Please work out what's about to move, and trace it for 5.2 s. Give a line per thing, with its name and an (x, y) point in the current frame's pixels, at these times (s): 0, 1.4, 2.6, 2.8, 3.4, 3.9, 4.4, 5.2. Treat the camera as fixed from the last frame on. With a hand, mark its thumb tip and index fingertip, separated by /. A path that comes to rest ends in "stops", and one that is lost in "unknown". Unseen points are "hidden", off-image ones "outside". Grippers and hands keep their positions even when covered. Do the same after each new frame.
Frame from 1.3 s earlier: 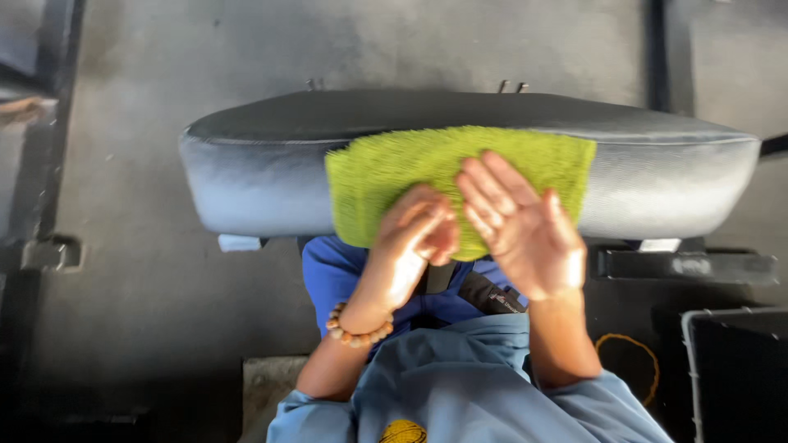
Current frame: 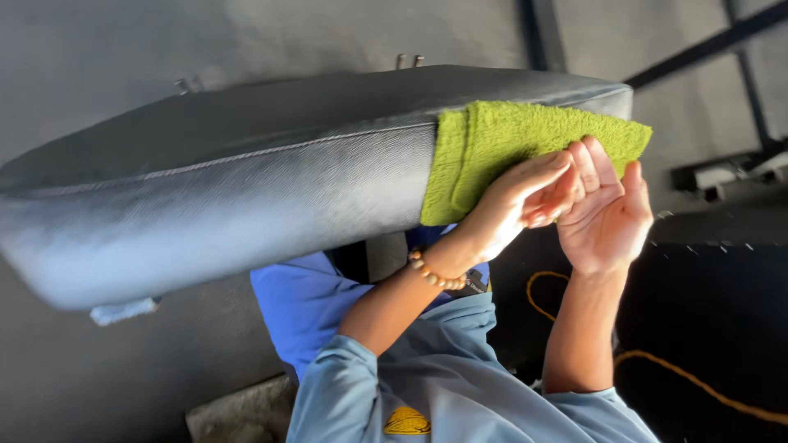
green microfiber cloth: (529, 148) (451, 164) (475, 163) (440, 170) (115, 248) (506, 174) (386, 201) (364, 205)
left hand: (570, 157)/(561, 202) (469, 197)/(474, 230) (491, 198)/(477, 241) (444, 212)/(435, 249) (92, 275)/(111, 331) (534, 198)/(510, 246) (387, 240)/(387, 281) (369, 262)/(382, 272)
right hand: (633, 166)/(587, 142) (552, 184)/(502, 164) (575, 184)/(528, 164) (534, 197)/(491, 170) (209, 265)/(135, 236) (590, 187)/(541, 168) (459, 219)/(414, 204) (461, 226)/(417, 190)

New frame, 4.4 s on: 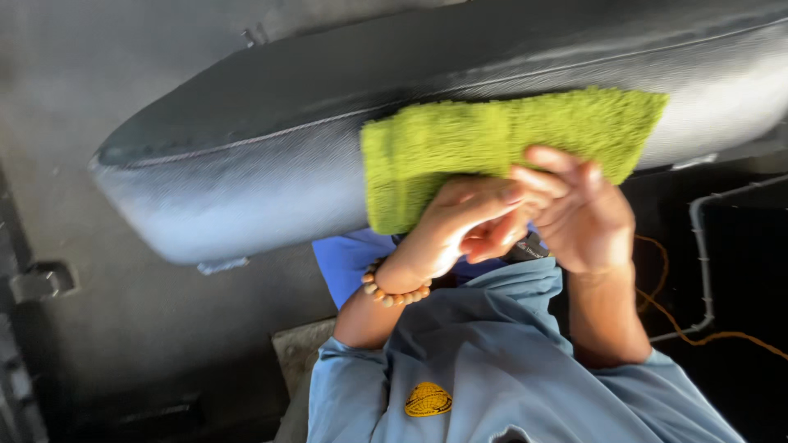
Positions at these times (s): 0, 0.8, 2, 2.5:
green microfiber cloth: (507, 145) (489, 148) outside (349, 47)
left hand: (519, 193)/(510, 242) (497, 219)/(507, 232) (521, 67)/(519, 17) (292, 150)/(287, 143)
right hand: (593, 170)/(535, 149) (617, 180)/(552, 131) (660, 28)/outside (361, 52)/(330, 38)

